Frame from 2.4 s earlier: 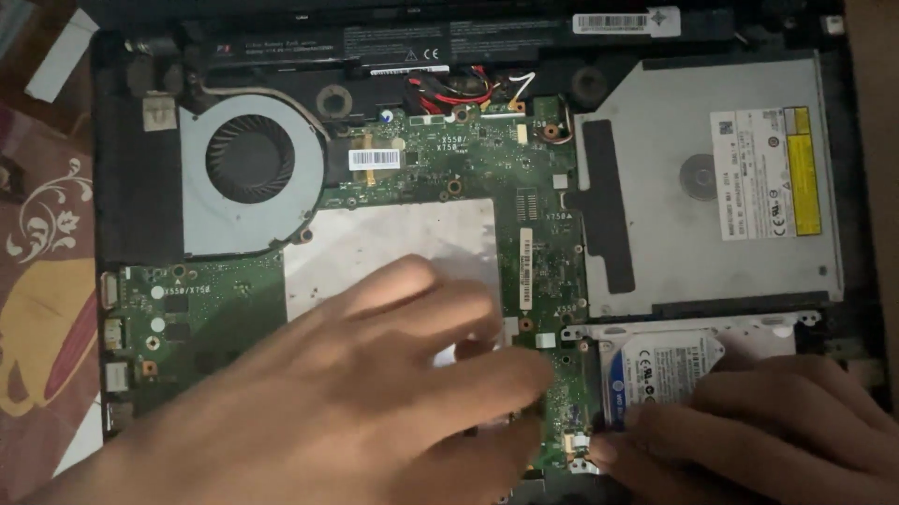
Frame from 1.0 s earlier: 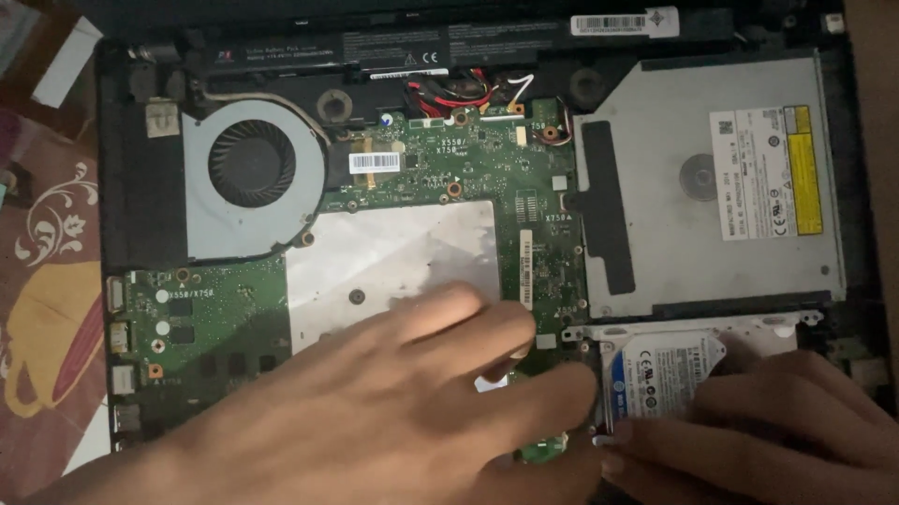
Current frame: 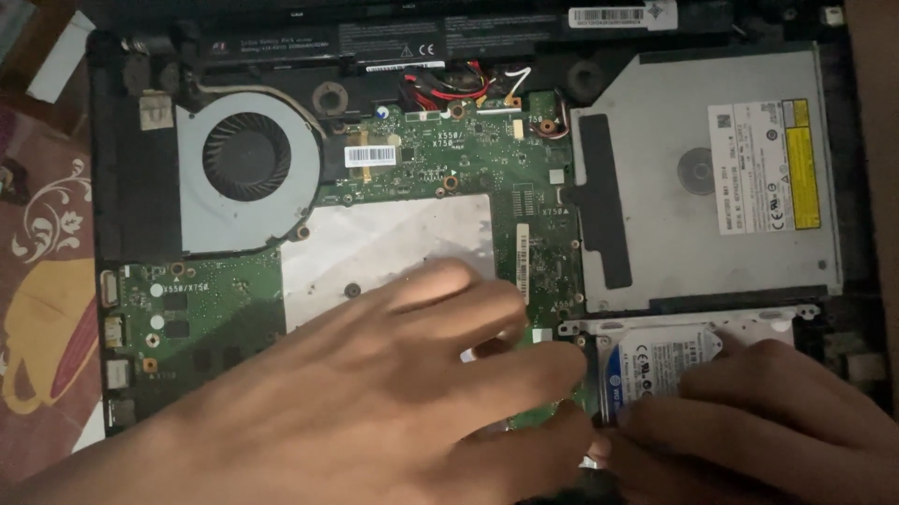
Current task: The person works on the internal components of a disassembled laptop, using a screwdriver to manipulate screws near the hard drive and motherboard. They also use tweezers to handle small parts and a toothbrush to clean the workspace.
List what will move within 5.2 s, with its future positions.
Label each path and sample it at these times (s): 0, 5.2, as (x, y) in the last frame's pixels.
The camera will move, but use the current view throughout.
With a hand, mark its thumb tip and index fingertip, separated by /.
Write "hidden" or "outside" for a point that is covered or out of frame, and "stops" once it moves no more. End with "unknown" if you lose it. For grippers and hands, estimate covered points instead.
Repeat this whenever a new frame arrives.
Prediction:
right hand: (639, 465)/(605, 447) outside

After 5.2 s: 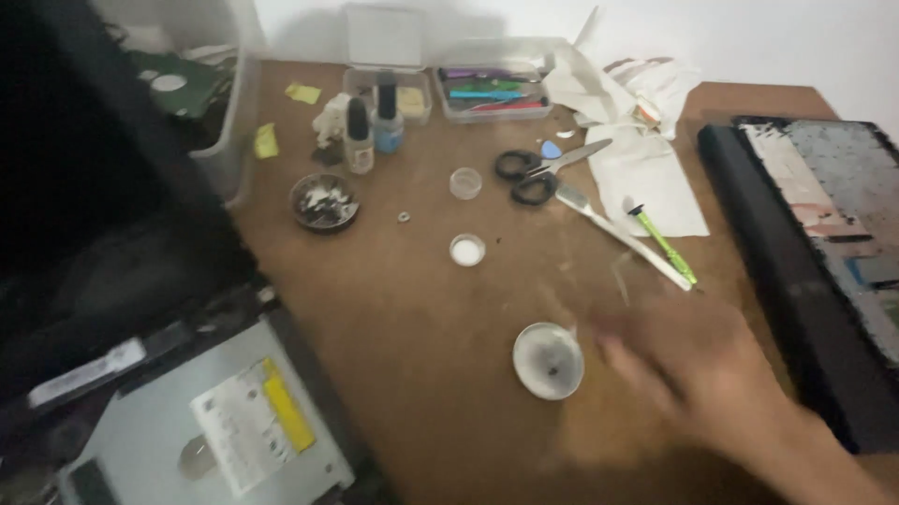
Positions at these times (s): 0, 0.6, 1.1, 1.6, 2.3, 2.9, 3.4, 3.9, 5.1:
white flat ribbon cable: hidden outside outside outside hidden hidden hidden (486, 470) (496, 482)
right hand: (604, 345)/(592, 333) outside outside outside (634, 487)/(665, 502) outside unknown

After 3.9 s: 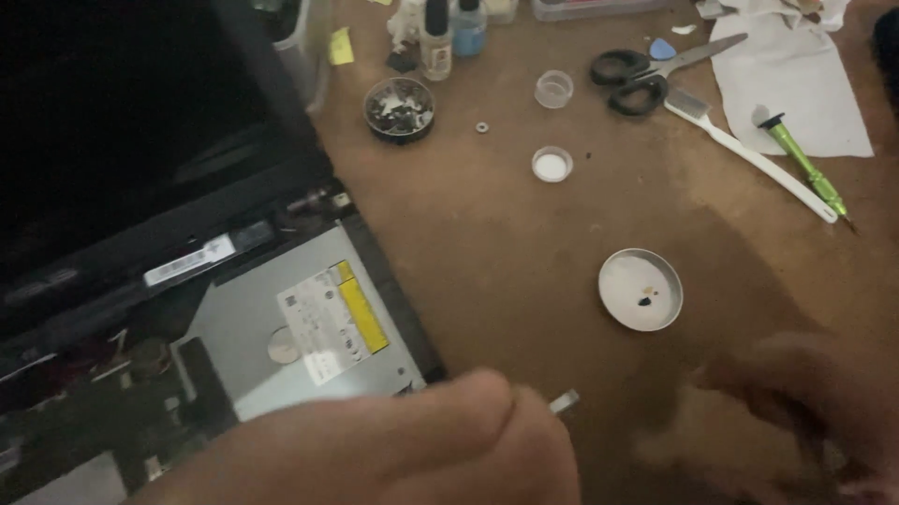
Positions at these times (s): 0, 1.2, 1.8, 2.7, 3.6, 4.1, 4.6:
white flat ribbon cable: (562, 403) (569, 408) (544, 415) (522, 426) stops
metal tweezers: hidden (685, 384) (683, 384) (744, 330) stops
left hand: (506, 464)/(522, 451) (575, 401)/(520, 422) (552, 429)/(555, 433) unknown
right hand: outside/(664, 388) (743, 395)/(695, 357) (715, 395)/(691, 359) (791, 332)/(779, 285) outside outside (625, 279)/(638, 260)

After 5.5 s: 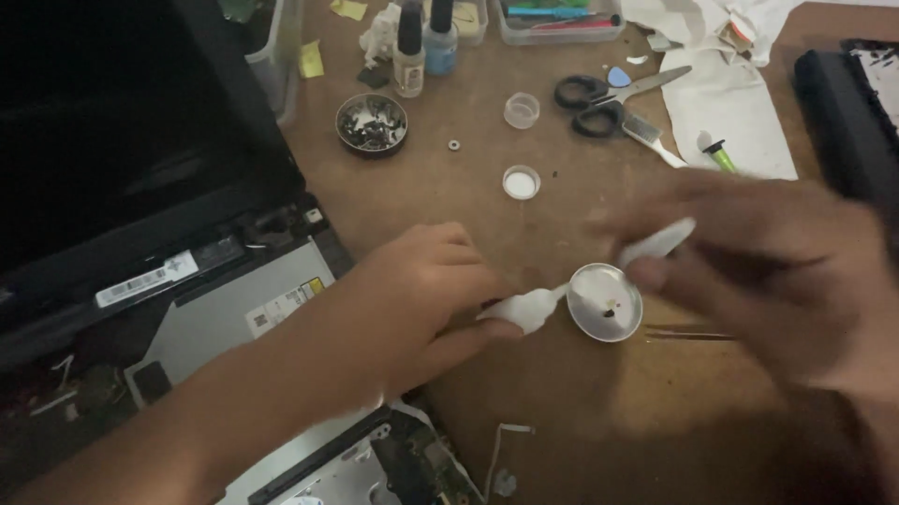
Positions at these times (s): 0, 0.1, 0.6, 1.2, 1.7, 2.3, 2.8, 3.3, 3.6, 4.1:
metal tweezers: (695, 335) (695, 335) (695, 335) (695, 335) (695, 335) (695, 335) (695, 335) (654, 386) (663, 396) (664, 399)
small white glue bottle: (523, 310) (519, 303) (596, 295) (767, 276) (784, 249) (745, 256) stops
translucent pointed glue cap: (660, 241) (689, 202) (741, 234) (787, 219) stops
left hand: (521, 334)/(518, 313) (518, 330)/(521, 299) (591, 324)/(579, 299) (595, 366)/(584, 368) (605, 387)/(584, 372) (591, 390)/(576, 385) (562, 393)/(571, 388) (582, 424)/(579, 389) (583, 419)/(570, 393) (587, 413)/(566, 394)
right hand: (629, 264)/(601, 225) (665, 230)/(661, 191) (735, 249)/(759, 205) (729, 327)/(784, 272) (752, 289)/(793, 232) (728, 286)/(747, 240) (757, 368)/(744, 312) (720, 413)/(683, 384) (723, 415)/(696, 397) (722, 418)/(695, 398)

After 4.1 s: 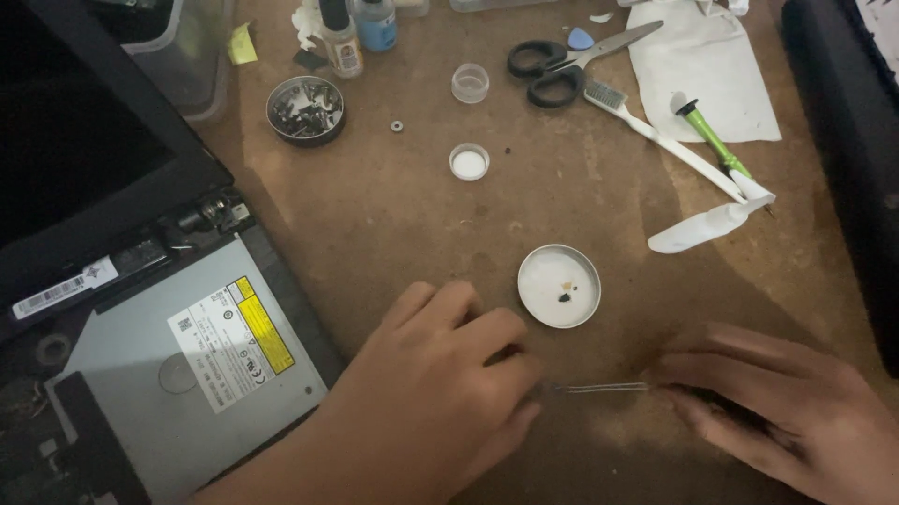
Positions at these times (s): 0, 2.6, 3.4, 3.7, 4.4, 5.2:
metal tweezers: (615, 387) (661, 410) stops
left hand: (532, 406)/(508, 387) (515, 484)/(488, 443) (643, 430)/(656, 388) (619, 442)/(682, 432) (455, 275)/(454, 226) (596, 306)/(589, 254)

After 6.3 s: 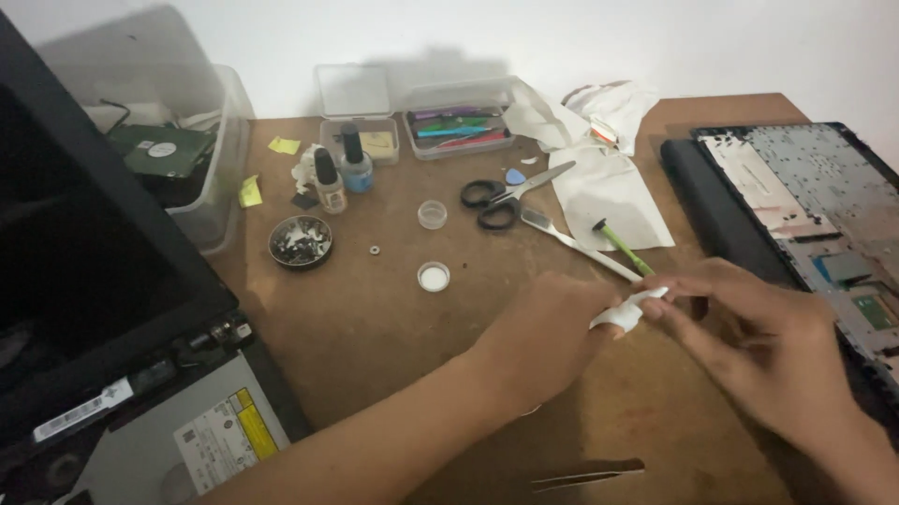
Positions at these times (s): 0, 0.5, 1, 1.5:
left hand: (613, 330)/(600, 328) (608, 329)/(633, 302) (614, 336)/(618, 312) (614, 335)/(595, 319)

